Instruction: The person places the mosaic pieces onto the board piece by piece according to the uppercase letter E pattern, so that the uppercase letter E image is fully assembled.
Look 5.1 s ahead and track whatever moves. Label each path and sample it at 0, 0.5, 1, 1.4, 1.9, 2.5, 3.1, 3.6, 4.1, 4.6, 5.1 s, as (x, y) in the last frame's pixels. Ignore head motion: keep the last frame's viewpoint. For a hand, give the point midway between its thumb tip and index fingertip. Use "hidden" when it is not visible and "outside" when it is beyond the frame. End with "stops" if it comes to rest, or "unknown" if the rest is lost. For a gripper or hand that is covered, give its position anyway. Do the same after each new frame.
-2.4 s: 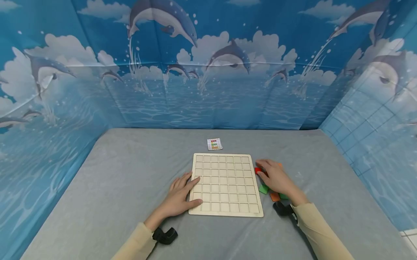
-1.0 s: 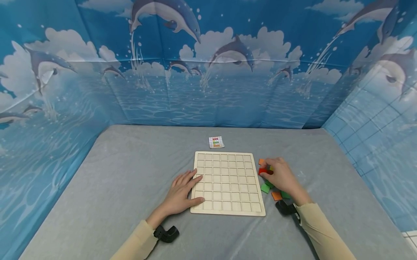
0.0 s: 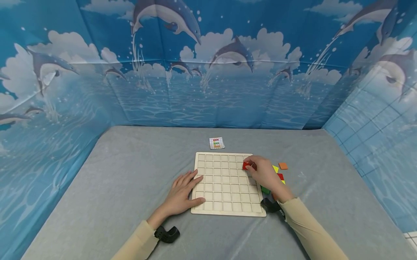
red square tile: (246, 165) (228, 165) (219, 165) stops
red square tile: hidden (270, 174) (270, 174) (270, 174) (270, 174) (270, 174) (270, 174) (270, 174) (271, 174) (272, 175) (264, 168)
right hand: (251, 165) (234, 165) (226, 164) (225, 162) (226, 163) (237, 168) (268, 175) (277, 176) (277, 175) (278, 177) (270, 169)

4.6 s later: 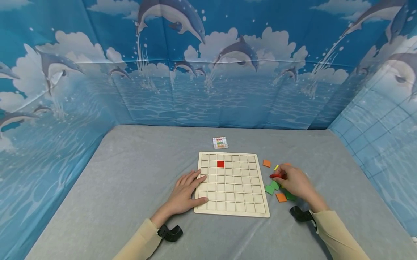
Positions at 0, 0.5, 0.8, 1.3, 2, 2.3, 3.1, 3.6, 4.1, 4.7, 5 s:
red square tile: (276, 176) (268, 169) (253, 168) (234, 164) (229, 164) stops
right hand: (282, 178) (274, 170) (260, 169) (242, 164) (237, 164) (237, 164) (235, 165) (251, 167) (277, 174) (288, 179) (288, 179)

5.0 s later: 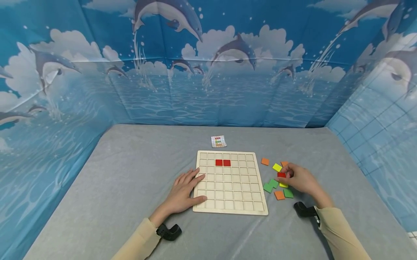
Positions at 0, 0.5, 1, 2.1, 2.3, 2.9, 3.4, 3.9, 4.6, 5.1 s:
red square tile: (281, 175) (283, 174) (277, 169) (234, 164) stops
right hand: (286, 177) (287, 176) (282, 172) (241, 162) (242, 162) (243, 161) (244, 164) (249, 167) (281, 166) (282, 170)

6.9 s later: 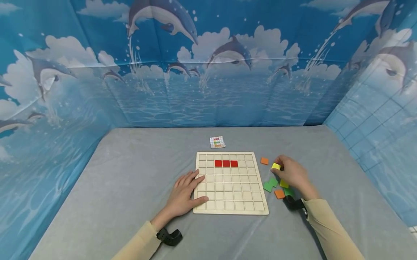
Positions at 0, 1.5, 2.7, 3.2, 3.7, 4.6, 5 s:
yellow square tile: (276, 166) (224, 170) (219, 172) stops
right hand: (280, 168) (231, 170) (226, 175) (232, 185) (253, 183) (273, 186) (272, 184)

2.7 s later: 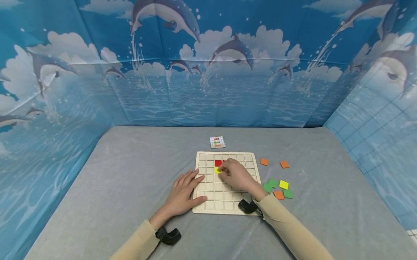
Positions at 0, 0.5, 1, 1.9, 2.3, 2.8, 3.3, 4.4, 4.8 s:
green square tile: hidden hidden hidden (267, 186) (266, 183) (266, 180) (263, 176) (222, 177) (218, 178)
right hand: (225, 173) (231, 183) (252, 182) (271, 186) (270, 184) (270, 181) (265, 177) (229, 177) (225, 178)

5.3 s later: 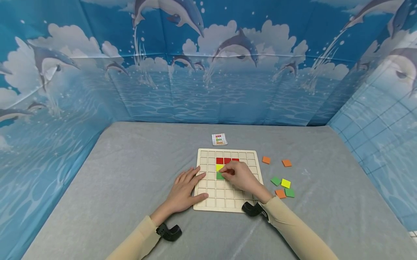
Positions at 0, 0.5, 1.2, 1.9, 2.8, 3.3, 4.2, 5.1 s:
right hand: (227, 175) (228, 175) (228, 178) (244, 184) (280, 178) (288, 177) (292, 180) (283, 182)

